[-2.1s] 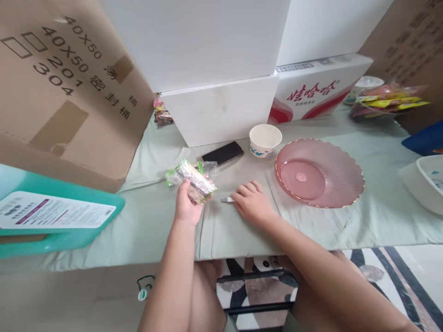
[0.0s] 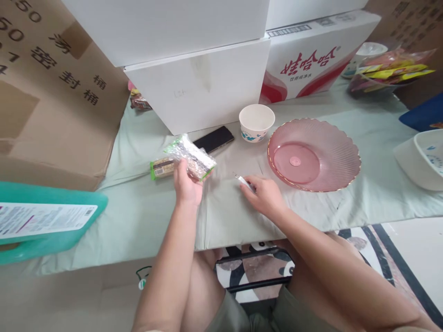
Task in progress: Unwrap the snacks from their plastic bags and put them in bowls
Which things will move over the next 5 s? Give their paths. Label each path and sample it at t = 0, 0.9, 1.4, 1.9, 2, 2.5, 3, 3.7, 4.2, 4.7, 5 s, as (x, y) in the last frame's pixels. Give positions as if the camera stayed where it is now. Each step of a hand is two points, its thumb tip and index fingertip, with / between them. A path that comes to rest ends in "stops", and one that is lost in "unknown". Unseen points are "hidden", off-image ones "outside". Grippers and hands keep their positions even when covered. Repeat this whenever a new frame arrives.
green-edged snack bar packs: (192, 158) (216, 168) (225, 191) (227, 164) (223, 170) (214, 173) (218, 178) (223, 176) (235, 167) (242, 174) (248, 170)
clear plastic wrapper: (190, 155) (218, 198) (211, 216) (225, 151) (228, 181) (215, 203) (216, 208) (220, 210) (237, 203) (222, 183) (222, 183)
white utility knife: (246, 184) (259, 184) stops
left hand: (185, 155)/(187, 148) (211, 160)/(214, 157) (218, 174)/(231, 170) (229, 181)/(214, 157) (225, 177)/(210, 156) (207, 177)/(206, 156) (212, 183)/(210, 159) (219, 168)/(220, 161) (235, 178)/(221, 163) (199, 170)/(197, 172) (197, 170)/(196, 170)
right hand: (241, 185)/(241, 190) (241, 197)/(238, 194) (251, 153)/(249, 162) (225, 184)/(230, 183) (235, 174)/(238, 180) (272, 153)/(275, 159) (268, 153)/(261, 146) (230, 173)/(230, 172) (228, 174)/(242, 168) (238, 173)/(242, 164) (246, 170)/(248, 164)

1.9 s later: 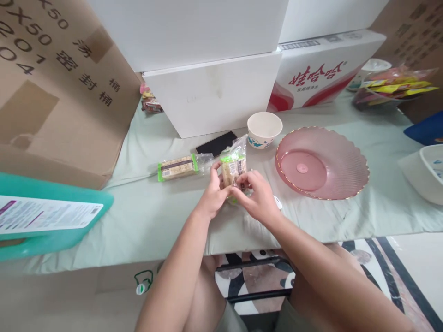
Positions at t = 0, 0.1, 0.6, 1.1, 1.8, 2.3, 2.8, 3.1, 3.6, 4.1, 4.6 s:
green-edged snack bar packs: (233, 170) (229, 175) (221, 178) (224, 183) (229, 181) (241, 173) (248, 180) (254, 176) (295, 159) (307, 167) (307, 167)
clear plastic wrapper: (235, 157) (237, 187) (224, 207) (223, 212) (228, 214) (245, 209) (230, 188) (230, 188) (239, 183) (240, 188) (234, 192)
left hand: (239, 187)/(223, 161) (235, 181)/(220, 160) (216, 182)/(215, 161) (221, 187)/(219, 163) (229, 173)/(229, 166) (243, 184)/(229, 168) (209, 174)/(207, 176) (206, 174)/(205, 174) (209, 165)/(208, 166) (214, 167)/(212, 168) (211, 172)/(211, 175)
right hand: (234, 189)/(239, 188) (244, 179)/(247, 186) (282, 161)/(285, 167) (279, 161)/(272, 153) (239, 178)/(239, 177) (237, 179)/(251, 174) (247, 179)/(251, 170) (256, 176)/(257, 170) (306, 160)/(293, 149) (332, 142)/(355, 124) (254, 192)/(242, 190)

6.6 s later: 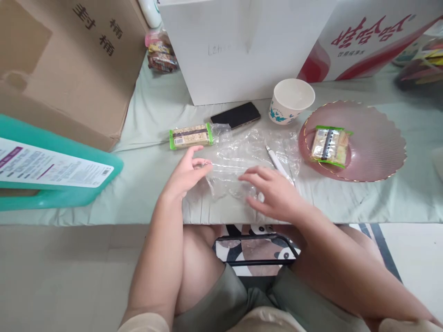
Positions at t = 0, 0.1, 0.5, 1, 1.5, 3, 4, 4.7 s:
clear plastic wrapper: (242, 164) (242, 164) (243, 168) (248, 198) (254, 190) (257, 174) (256, 187) (233, 188)
left hand: (212, 168)/(205, 150) (215, 178)/(210, 149) (213, 160)/(203, 147) (229, 166)/(229, 151) (221, 174)/(218, 158) (216, 146)/(211, 129) (249, 175)/(254, 162) (209, 144)/(212, 147)
right hand: (249, 195)/(239, 179) (247, 204)/(239, 190) (262, 200)/(251, 193) (268, 190)/(261, 169) (286, 149)/(288, 152) (314, 155)/(310, 145) (288, 190)/(279, 172) (259, 222)/(237, 216)

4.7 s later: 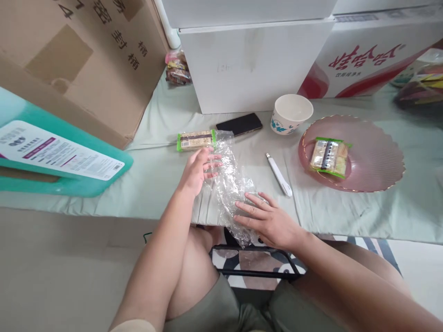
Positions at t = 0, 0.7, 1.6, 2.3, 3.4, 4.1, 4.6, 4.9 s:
clear plastic wrapper: (232, 189) (230, 195) (247, 198) (255, 176) (249, 179) (253, 159) (253, 164) (251, 164)
left hand: (212, 146)/(215, 150) (242, 179)/(244, 165) (223, 188)/(239, 188) (241, 180)/(241, 188) (236, 186)/(243, 180) (247, 169)/(245, 166) (246, 168)/(243, 153) (244, 162)/(237, 146)
right hand: (255, 226)/(233, 218) (247, 238)/(231, 219) (279, 229)/(252, 217) (268, 177)/(268, 168) (261, 189)/(256, 184) (260, 171)/(260, 171) (260, 168)/(269, 152) (259, 167)/(263, 166)

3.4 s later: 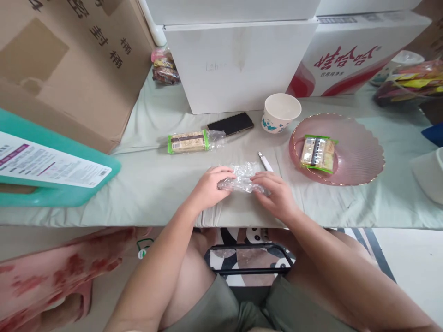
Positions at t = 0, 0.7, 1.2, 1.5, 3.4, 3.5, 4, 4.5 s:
green-edged snack bar packs: (188, 142) (188, 142) (188, 142) (188, 142) (205, 160) (208, 164) (240, 158) (233, 152)
clear plastic wrapper: (242, 179) (245, 161) (245, 166) (244, 166) hidden hidden (274, 110) (274, 110)
clear plastic wrapper: (215, 138) (215, 138) (215, 138) (215, 138) (210, 158) (214, 163) (246, 157) (245, 175)
left hand: (230, 187)/(237, 181) (240, 170)/(239, 167) (239, 169)/(235, 153) (237, 163)/(229, 147) unknown
right hand: (255, 189)/(249, 183) (253, 171)/(253, 171) (252, 168)/(261, 152) (252, 167)/(255, 166) (216, 162)/(208, 151) (220, 168)/(217, 158) (245, 177)/(257, 167) (255, 172)/(252, 169)

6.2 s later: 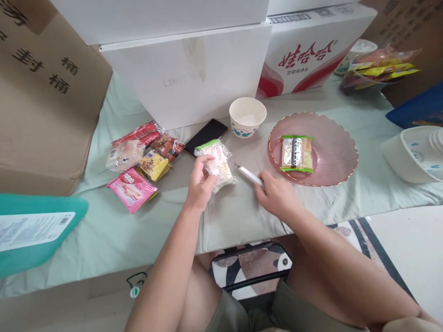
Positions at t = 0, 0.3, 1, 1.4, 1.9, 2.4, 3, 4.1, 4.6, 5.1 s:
green-edged snack bar packs: (216, 164) (228, 164) (192, 160) (227, 178) (226, 181) (231, 188) (230, 189) (226, 192) (230, 197) (325, 160)
clear plastic wrapper: (218, 166) (229, 166) (190, 159) (227, 180) (223, 179) (211, 188) (217, 194) (221, 218) (223, 207) (237, 206)
white utility knife: (251, 175) (249, 170) (232, 190) (249, 175) (252, 173) stops
left hand: (219, 177)/(213, 162) (232, 180)/(224, 166) (191, 156)/(178, 162) (224, 177)/(208, 166) (205, 168)/(205, 166) (176, 187)/(176, 175) (204, 206)/(209, 206) (204, 170)/(204, 174) (199, 171)/(201, 172) (208, 171)/(206, 172)
right hand: (261, 184)/(260, 186) (255, 182)/(254, 190) (240, 199)/(249, 208) (259, 181)/(254, 173) (243, 202)/(233, 207) (274, 201)/(261, 200) (261, 204)/(243, 193) (233, 200)/(216, 188) (235, 202)/(230, 193) (305, 166)/(314, 135)

